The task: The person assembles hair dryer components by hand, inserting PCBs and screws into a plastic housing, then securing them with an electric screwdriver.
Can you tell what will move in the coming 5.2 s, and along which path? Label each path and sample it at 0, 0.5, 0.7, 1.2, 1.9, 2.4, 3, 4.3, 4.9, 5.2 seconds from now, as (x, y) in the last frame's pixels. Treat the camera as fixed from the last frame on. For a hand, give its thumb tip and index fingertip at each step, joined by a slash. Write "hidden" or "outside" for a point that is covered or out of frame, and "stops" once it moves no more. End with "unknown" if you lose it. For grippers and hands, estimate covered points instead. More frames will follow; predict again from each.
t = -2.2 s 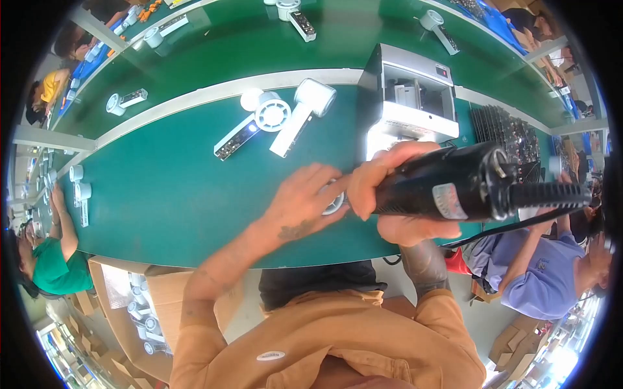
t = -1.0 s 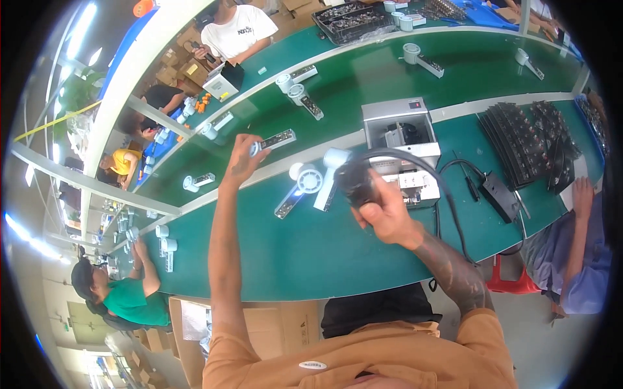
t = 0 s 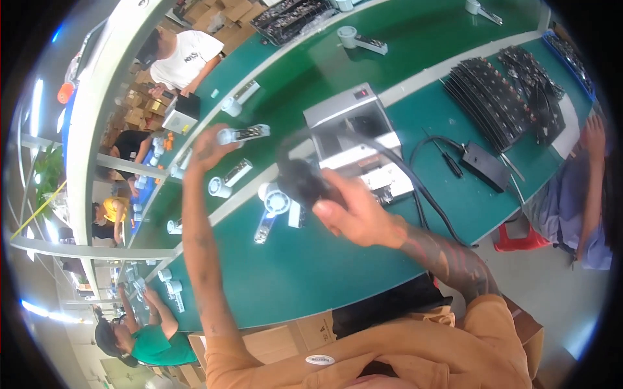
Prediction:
black electric screwdriver: (307, 185) (425, 121) (388, 149) (409, 132) (416, 134) (381, 156) (374, 165) (362, 173) (383, 122) (415, 149)
pale blue housing with circuit board: (242, 134) (313, 248) (352, 246) (364, 239) (362, 237) (352, 234) (354, 233) (355, 231) (360, 231) (361, 231)
left hand: (235, 145)/(227, 126) (303, 258)/(288, 234) (340, 257)/(324, 237) (359, 250)/(358, 237) (358, 250)/(357, 236) (350, 246)/(350, 231) (351, 246)/(351, 230) (353, 244)/(353, 228) (359, 241)/(359, 228) (360, 241)/(359, 228)
right hand: (312, 209)/(310, 194) (480, 172)/(359, 96) (407, 209)/(350, 136) (453, 134)/(361, 137) (463, 135)/(363, 131) (412, 178)/(340, 154) (396, 194)/(340, 160) (375, 208)/(335, 175) (396, 161)/(357, 109) (469, 162)/(373, 134)

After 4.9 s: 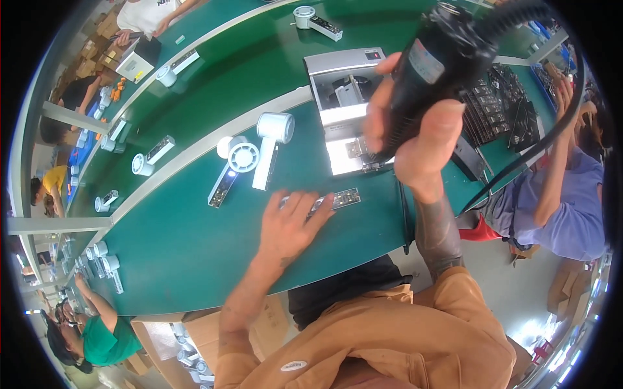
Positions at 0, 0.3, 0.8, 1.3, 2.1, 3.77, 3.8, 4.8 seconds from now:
black electric screwdriver: (428, 80) (448, 116) (386, 115) (460, 124) (442, 76) (458, 144) (466, 138) (387, 106)
pale blue housing with circuit board: (333, 200) (334, 201) (334, 200) (334, 199) (340, 192) (344, 182) (346, 181) (332, 184)
left hand: (326, 213)/(330, 197) (327, 213)/(330, 197) (326, 213)/(328, 196) (327, 213)/(330, 196) (331, 204)/(336, 187) (339, 195)/(342, 179) (340, 194)/(343, 178) (331, 192)/(324, 160)
right hand: (469, 117)/(379, 63) (506, 140)/(392, 92) (417, 124)/(341, 119) (511, 142)/(424, 88) (487, 109)/(392, 62) (492, 173)/(417, 120) (514, 172)/(434, 107) (425, 119)/(340, 97)

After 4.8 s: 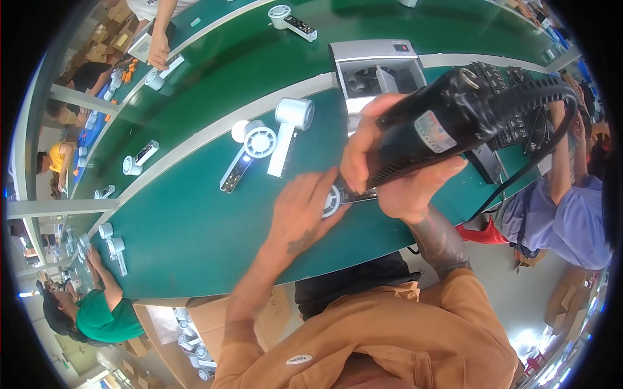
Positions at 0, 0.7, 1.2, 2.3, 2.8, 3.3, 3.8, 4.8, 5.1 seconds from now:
black electric screwdriver: (423, 131) (370, 113) (485, 107) (393, 120) (384, 141) (403, 108) (410, 95) (333, 121) (332, 121)
pale blue housing with circuit board: (343, 198) (329, 194) (344, 181) (324, 172) (317, 166) (331, 161) (252, 90) (226, 75) (226, 75)
pale blue housing with circuit board: (293, 22) (293, 22) (293, 22) (293, 22) (293, 22) (293, 22) (293, 22) (256, 25) (251, 28)
left hand: (340, 206)/(335, 169) (339, 200)/(335, 181) (337, 193)/(334, 169) (333, 186)/(332, 162) (334, 180)/(327, 156) (336, 176)/(332, 154) (223, 122)/(208, 104) (243, 40)/(252, 31) (240, 45)/(244, 39)
right hand: (476, 170)/(358, 103) (407, 158)/(316, 119) (547, 133)/(465, 70) (433, 151)/(330, 109) (371, 188)/(327, 133) (452, 126)/(341, 105) (443, 116)/(361, 85) (344, 146)/(318, 116) (342, 147)/(320, 112)

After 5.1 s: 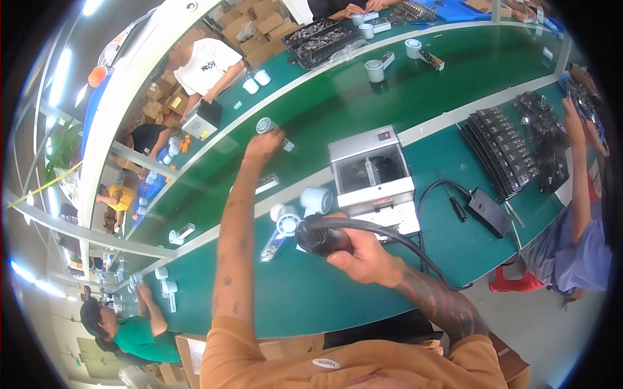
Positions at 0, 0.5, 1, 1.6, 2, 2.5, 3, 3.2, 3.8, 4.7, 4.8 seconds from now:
black electric screwdriver: (321, 237) (323, 227) (331, 223) (328, 220) (380, 218) (388, 177) (434, 185) (419, 197) (393, 194) (425, 214) (449, 202)
pale blue housing with circuit board: (275, 135) (251, 224) (309, 290) (307, 288) (334, 276) (357, 263) stops
left hand: (275, 142)/(279, 136) (250, 239)/(256, 233) (314, 295)/(316, 283) (307, 295)/(315, 285) (327, 288)/(343, 273) (354, 272)/(366, 262) (357, 272)/(363, 265) (357, 272)/(363, 264) (363, 271)/(367, 262) (357, 274)/(370, 261) (355, 274)/(369, 261)
right hand: (324, 260)/(316, 228) (328, 254)/(322, 218) (338, 251)/(322, 217) (335, 248)/(317, 216) (406, 244)/(345, 229) (397, 225)/(359, 161) (471, 209)/(391, 164) (450, 220)/(380, 179) (405, 210)/(364, 188) (455, 241)/(389, 196) (504, 231)/(407, 169)

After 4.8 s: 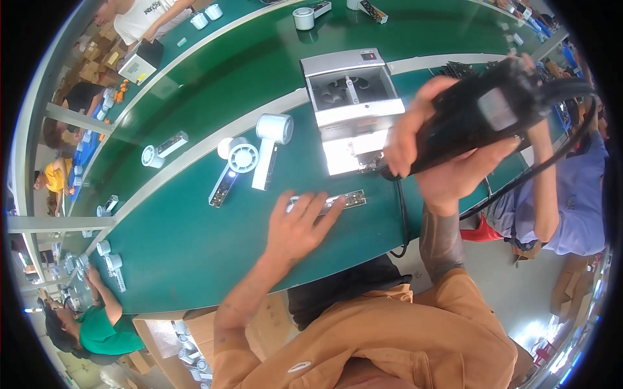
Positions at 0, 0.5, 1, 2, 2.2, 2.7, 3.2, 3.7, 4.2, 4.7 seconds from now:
black electric screwdriver: (467, 119) (440, 112) (418, 122) (414, 122) (431, 146) (438, 195) (403, 79) (388, 127) (356, 117) (341, 125)
left hand: (322, 216)/(338, 200) (329, 213)/(338, 200) (327, 215)/(338, 195) (327, 215)/(337, 195) (327, 214)/(339, 195) (330, 209)/(339, 195) (338, 206)/(345, 184) (325, 215)/(317, 179) (326, 213)/(318, 183) (330, 215)/(321, 186)
right hand: (526, 150)/(415, 84) (485, 152)/(375, 91) (463, 150)/(365, 110) (449, 146)/(363, 110) (463, 176)/(374, 130) (456, 249)/(390, 155) (441, 108)/(361, 61) (437, 161)/(325, 115) (394, 138)/(307, 111) (371, 167)/(298, 128)

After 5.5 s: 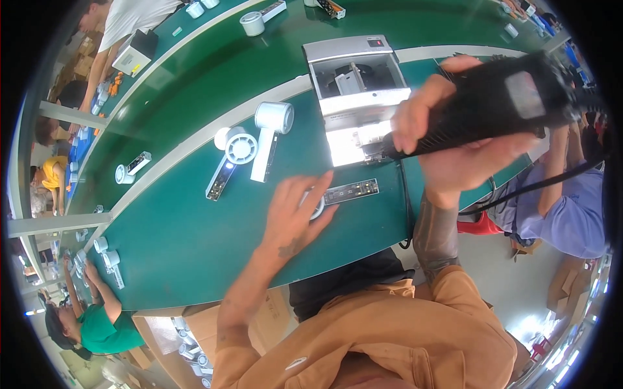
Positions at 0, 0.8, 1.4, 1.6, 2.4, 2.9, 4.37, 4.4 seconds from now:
black electric screwdriver: (487, 105) (385, 136) (387, 146) (395, 144) (518, 173) (467, 85) (367, 166) (369, 168)
pale blue housing with circuit board: (340, 194) (321, 204) (320, 206) (321, 205) (340, 193) (340, 193) (319, 210) (319, 210)
left hand: (328, 207)/(329, 173) (327, 208)/(327, 187) (327, 209)/(325, 189) (328, 209)/(326, 187) (330, 205)/(330, 173) (329, 204)/(330, 172) (328, 213)/(326, 190) (327, 215)/(326, 192)
right hand: (545, 151)/(438, 48) (436, 178)/(316, 127) (431, 176)/(323, 125) (438, 186)/(321, 132) (528, 260)/(544, 120) (535, 134)/(418, 38) (365, 232)/(307, 169) (353, 239)/(309, 176)

